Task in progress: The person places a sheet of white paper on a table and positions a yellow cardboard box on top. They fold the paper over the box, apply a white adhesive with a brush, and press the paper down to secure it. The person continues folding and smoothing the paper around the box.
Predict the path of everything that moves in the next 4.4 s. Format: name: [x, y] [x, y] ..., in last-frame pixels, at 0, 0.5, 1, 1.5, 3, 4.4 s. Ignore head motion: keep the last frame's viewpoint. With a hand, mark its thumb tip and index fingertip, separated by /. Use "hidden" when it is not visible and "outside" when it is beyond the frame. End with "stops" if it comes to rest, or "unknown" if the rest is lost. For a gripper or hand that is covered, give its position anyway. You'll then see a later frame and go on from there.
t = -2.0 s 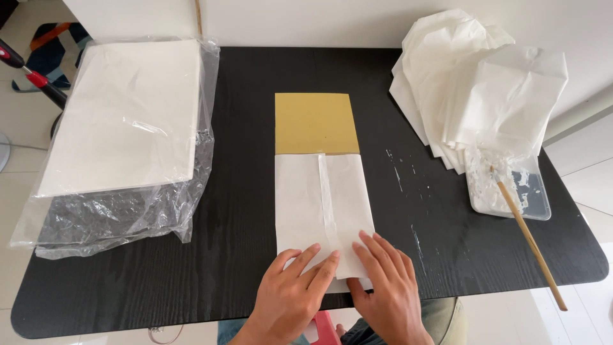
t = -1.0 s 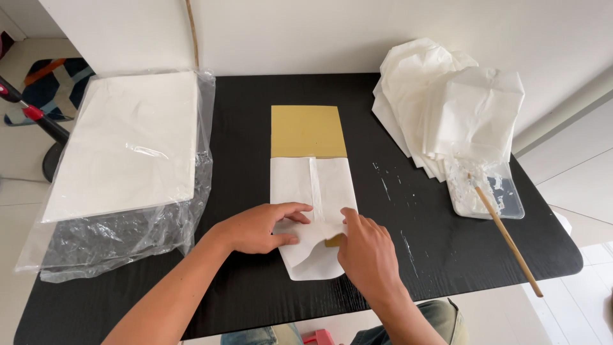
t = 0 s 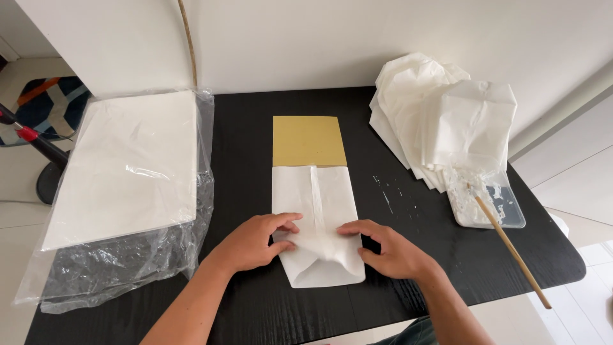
yellow cardboard: [308, 142] [305, 142] [312, 142] [321, 140] [299, 143] [295, 149]
left hand: [293, 244]/[299, 222] [303, 225]/[305, 215] [308, 206]/[312, 189] [310, 197]/[309, 180] [316, 279]/[305, 237] [308, 266]/[316, 236]
right hand: [360, 250]/[340, 230] [338, 230]/[337, 218] [333, 217]/[335, 217] [326, 212]/[332, 213] [323, 272]/[322, 238] [346, 259]/[334, 244]

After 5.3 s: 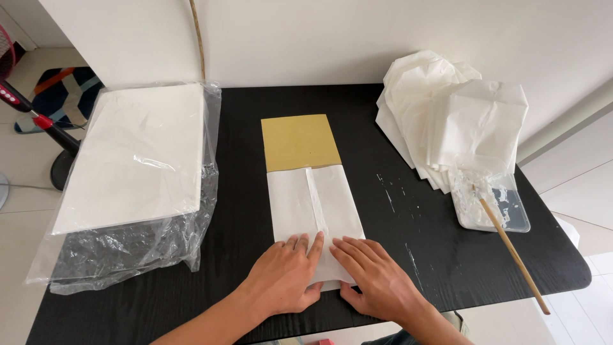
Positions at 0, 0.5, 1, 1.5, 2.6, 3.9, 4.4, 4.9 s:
white paper sleeve: [316, 226] [315, 222] [314, 224] [312, 226] [309, 214] stops
yellow cardboard: [299, 144] [299, 144] [296, 144] [302, 145] [305, 137] stops
left hand: [322, 285]/[322, 234] [313, 271]/[318, 232] [302, 239]/[310, 217] [304, 222]/[305, 217] [303, 213]/[304, 193] [319, 268]/[302, 194] [320, 275]/[300, 196] [302, 215]/[302, 190]
right hand: [342, 279]/[332, 249] [358, 261]/[334, 239] [339, 230]/[338, 208] [335, 238]/[333, 215] [317, 204]/[338, 205] [306, 184]/[341, 198] [319, 203]/[340, 204] [318, 210]/[324, 200]

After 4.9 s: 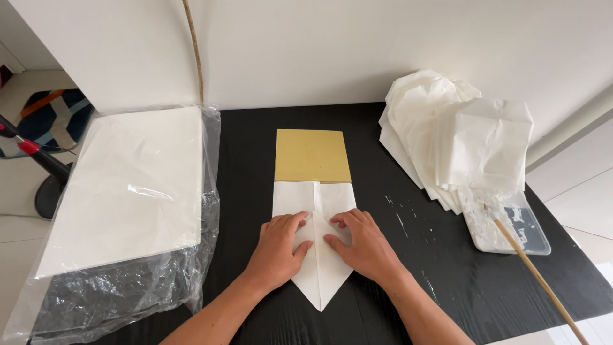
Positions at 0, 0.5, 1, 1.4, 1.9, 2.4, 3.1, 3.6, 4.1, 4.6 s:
white paper sleeve: [317, 239] [320, 241] [322, 219] [319, 219] [320, 220] [319, 211] stops
yellow cardboard: [311, 156] [311, 144] [311, 144] [311, 144] [311, 144] [304, 136] [304, 138] [300, 140] stops
left hand: [311, 243]/[308, 215] [313, 245]/[304, 213] [318, 227]/[307, 194] [318, 224]/[306, 190] [311, 221]/[311, 196] [308, 214]/[303, 190] [317, 226]/[324, 206] [337, 254]/[336, 222] [342, 279]/[331, 237] [337, 271]/[330, 237]
right hand: [327, 237]/[333, 225] [332, 238]/[339, 229] [332, 218]/[341, 216] [330, 217]/[336, 215] [337, 216]/[337, 219] [336, 209]/[336, 212] [332, 225]/[332, 223] [337, 228]/[338, 225] [337, 236]/[338, 223] [333, 234]/[339, 221]

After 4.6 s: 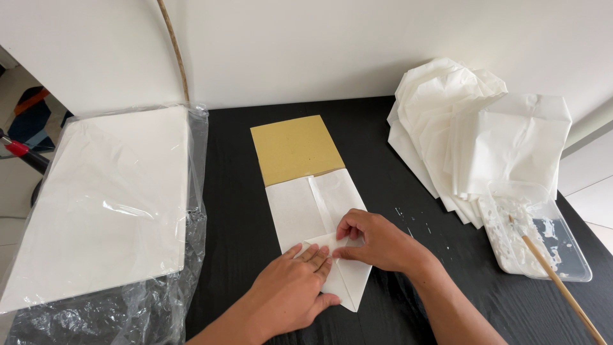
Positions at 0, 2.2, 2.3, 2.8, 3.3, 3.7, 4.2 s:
wooden glue brush: [556, 277] [556, 277] [556, 277] outside outside outside [479, 200]
left hand: [340, 300]/[332, 258] [304, 236]/[304, 212] [302, 237]/[302, 214] [303, 236]/[306, 216] [305, 238]/[308, 220] [300, 237]/[301, 219] [303, 243]/[314, 212]
right hand: [335, 256]/[342, 242] outside [539, 337]/[585, 302] outside outside outside [524, 171]/[494, 191]

